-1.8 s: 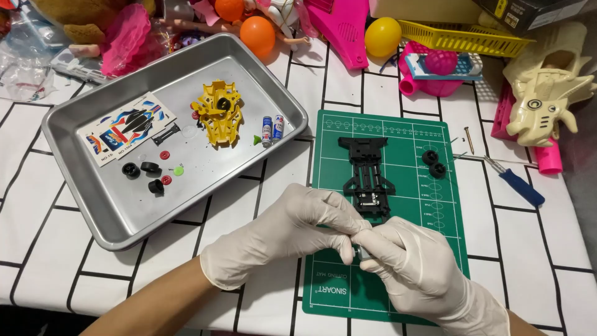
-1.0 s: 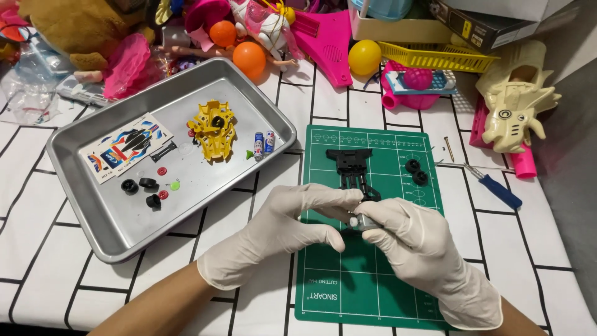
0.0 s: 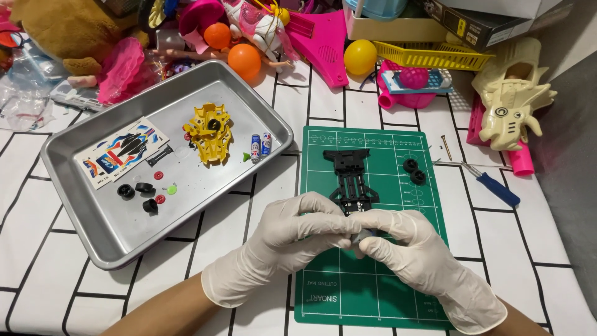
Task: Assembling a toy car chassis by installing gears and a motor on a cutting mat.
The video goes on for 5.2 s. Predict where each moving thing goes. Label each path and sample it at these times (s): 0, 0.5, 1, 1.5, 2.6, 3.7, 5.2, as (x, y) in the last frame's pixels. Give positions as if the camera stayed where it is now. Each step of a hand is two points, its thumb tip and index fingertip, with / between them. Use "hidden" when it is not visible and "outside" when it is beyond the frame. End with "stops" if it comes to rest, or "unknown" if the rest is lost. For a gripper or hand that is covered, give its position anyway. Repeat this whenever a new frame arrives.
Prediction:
small silver motor with blue end cap: (363, 237) (353, 223) (356, 212) (362, 216) (365, 199) (349, 205) (350, 208)
left hand: (345, 239)/(355, 223) (340, 220)/(342, 208) (339, 215)/(340, 201) (349, 210)/(357, 212) (335, 244)/(336, 229) (340, 202)/(343, 193) (349, 207)/(352, 198)
right hand: (363, 244)/(344, 228) (356, 241)/(358, 210) (367, 222)/(366, 195) (362, 225)/(368, 203) (368, 211)/(371, 192) (356, 209)/(352, 205) (358, 209)/(351, 207)

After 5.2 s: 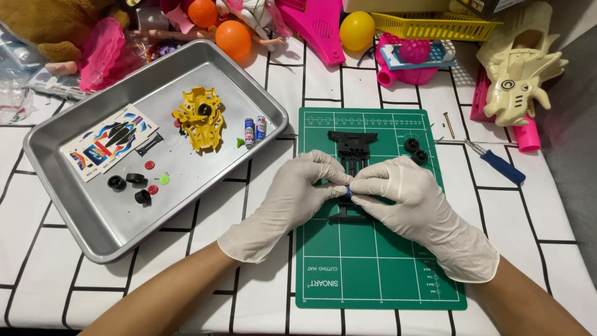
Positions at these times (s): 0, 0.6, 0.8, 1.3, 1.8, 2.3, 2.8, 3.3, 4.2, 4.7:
left hand: (347, 191)/(350, 181) (344, 188)/(353, 178) (342, 195)/(350, 178) (344, 196)/(347, 186) (344, 196)/(348, 188) (346, 199)/(349, 187) (352, 201)/(353, 189) (357, 195)/(355, 182) (348, 188)/(327, 154) (355, 203)/(334, 167)
right hand: (357, 193)/(349, 191) (356, 195)/(352, 192) (357, 194)/(352, 191) (355, 194)/(352, 192) (356, 195)/(351, 194) (357, 199)/(349, 192) (358, 200)/(358, 196) (362, 193)/(360, 192) (365, 198)/(364, 180) (377, 189)/(375, 171)

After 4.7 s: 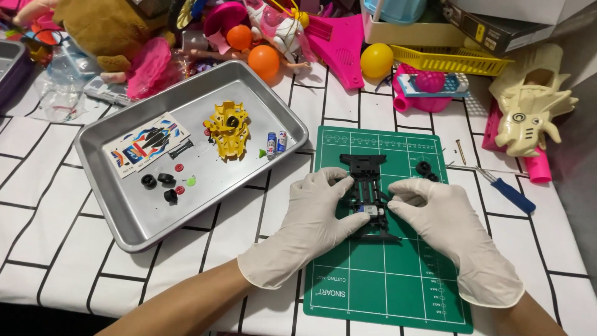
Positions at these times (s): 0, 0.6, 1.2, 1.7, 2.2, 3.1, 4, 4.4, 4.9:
black toy car chassis: (368, 196) (376, 188) (372, 182) (374, 185) (380, 181) (374, 184) stops
left hand: (367, 218)/(350, 183) (379, 217)/(352, 167) (384, 209)/(375, 206) (379, 211)/(370, 204) (368, 187)/(376, 209) (377, 224)/(378, 208) (381, 227)/(383, 208) (394, 221)/(389, 203) (384, 215)/(382, 193)
right hand: (389, 207)/(388, 190) (391, 202)/(384, 199) (359, 208)/(358, 183) (341, 211)/(351, 215) (348, 214)/(354, 197) (354, 217)/(360, 187) (355, 220)/(363, 188) (348, 213)/(362, 182) (349, 214)/(362, 185)

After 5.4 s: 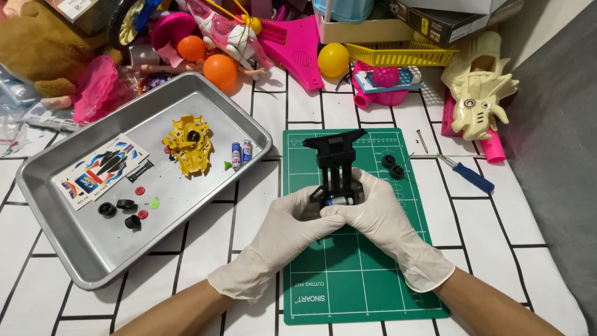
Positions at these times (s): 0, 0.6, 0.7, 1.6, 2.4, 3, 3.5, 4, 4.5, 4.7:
small silver motor with blue end cap: (338, 201) (338, 200) (337, 199) (329, 198) (328, 207) (334, 217) (334, 214) (339, 217) stops
black toy car chassis: (337, 177) (333, 176) (333, 175) (327, 180) (330, 185) (336, 191) (335, 191) (336, 197) stops
left hand: (355, 216)/(350, 191) (352, 217)/(346, 195) (352, 215)/(346, 194) (345, 202)/(339, 189) (349, 209)/(344, 195) (353, 218)/(347, 205) (346, 217)/(339, 206) (350, 220)/(344, 194) (344, 221)/(337, 186) (342, 220)/(335, 184)
right hand: (318, 213)/(328, 180) (314, 213)/(324, 181) (313, 211)/(323, 177) (337, 168)/(318, 171) (327, 181)/(316, 192) (334, 181)/(320, 201) (344, 177)/(331, 176) (341, 188)/(356, 143) (344, 182)/(350, 152) (342, 182)/(346, 154)

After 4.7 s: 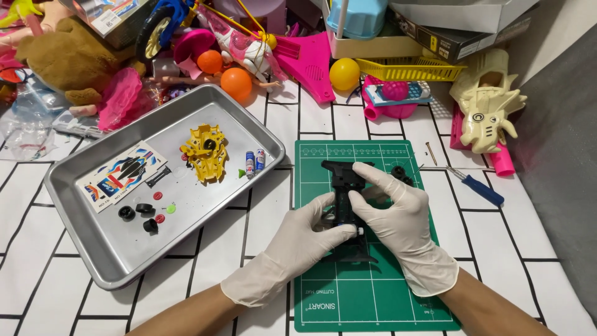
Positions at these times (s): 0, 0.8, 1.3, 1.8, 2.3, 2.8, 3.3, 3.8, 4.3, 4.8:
small silver motor with blue end cap: (353, 229) (350, 230) (342, 228) stops
yellow toy car body shell: (205, 153) (205, 153) (205, 153) (205, 153) (205, 153) (205, 153) (205, 153) (203, 157) (195, 161) (200, 169)
black rubber tire ring: (210, 145) (210, 145) (210, 145) (210, 145) (210, 145) (210, 145) (210, 145) (210, 145) (210, 145) (206, 156)
left hand: (354, 230)/(347, 195) (359, 230)/(343, 191) (345, 241)/(325, 187) (349, 240)/(325, 187) (329, 210)/(330, 184) (275, 157)/(271, 137) (190, 165)/(203, 149) (195, 171)/(198, 158) (183, 171)/(187, 175) (199, 168)/(208, 153)
right hand: (354, 193)/(358, 166) (353, 185)/(352, 187) (353, 186)/(351, 183) (356, 183)/(350, 174) (340, 220)/(347, 163) (349, 224)/(358, 167) (368, 199)/(362, 184) (376, 193)/(368, 178) (374, 194)/(366, 179) (372, 196)/(362, 182)

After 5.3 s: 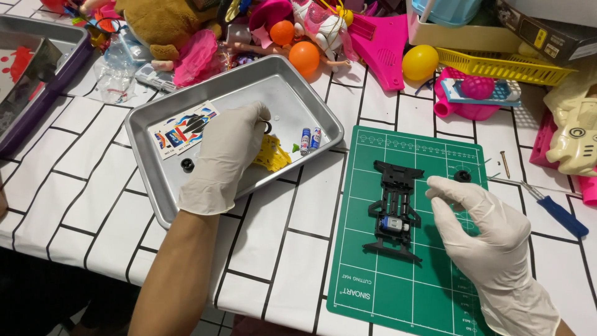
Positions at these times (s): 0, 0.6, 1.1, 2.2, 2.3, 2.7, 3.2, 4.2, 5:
yellow toy car body shell: (270, 152) (270, 152) (270, 152) (258, 126) (254, 122) (227, 116) (203, 93) (210, 113) (210, 113)
black rubber tire ring: (267, 127) (294, 131) (286, 113) stops
left hand: (257, 125)/(267, 119) (283, 139)/(298, 122) (254, 94)/(257, 76) (233, 104)/(241, 106) (231, 105)/(238, 108) (208, 107)/(208, 107) (183, 101)/(183, 101) (199, 164)/(205, 151) (219, 171)/(222, 170)
right hand: (438, 197)/(433, 181) (440, 197)/(434, 180) (443, 196)/(439, 177) (469, 186)/(469, 169) (470, 187)/(470, 170) (467, 188)/(467, 170) (458, 189)/(456, 168) (448, 194)/(443, 175) (454, 188)/(449, 172)

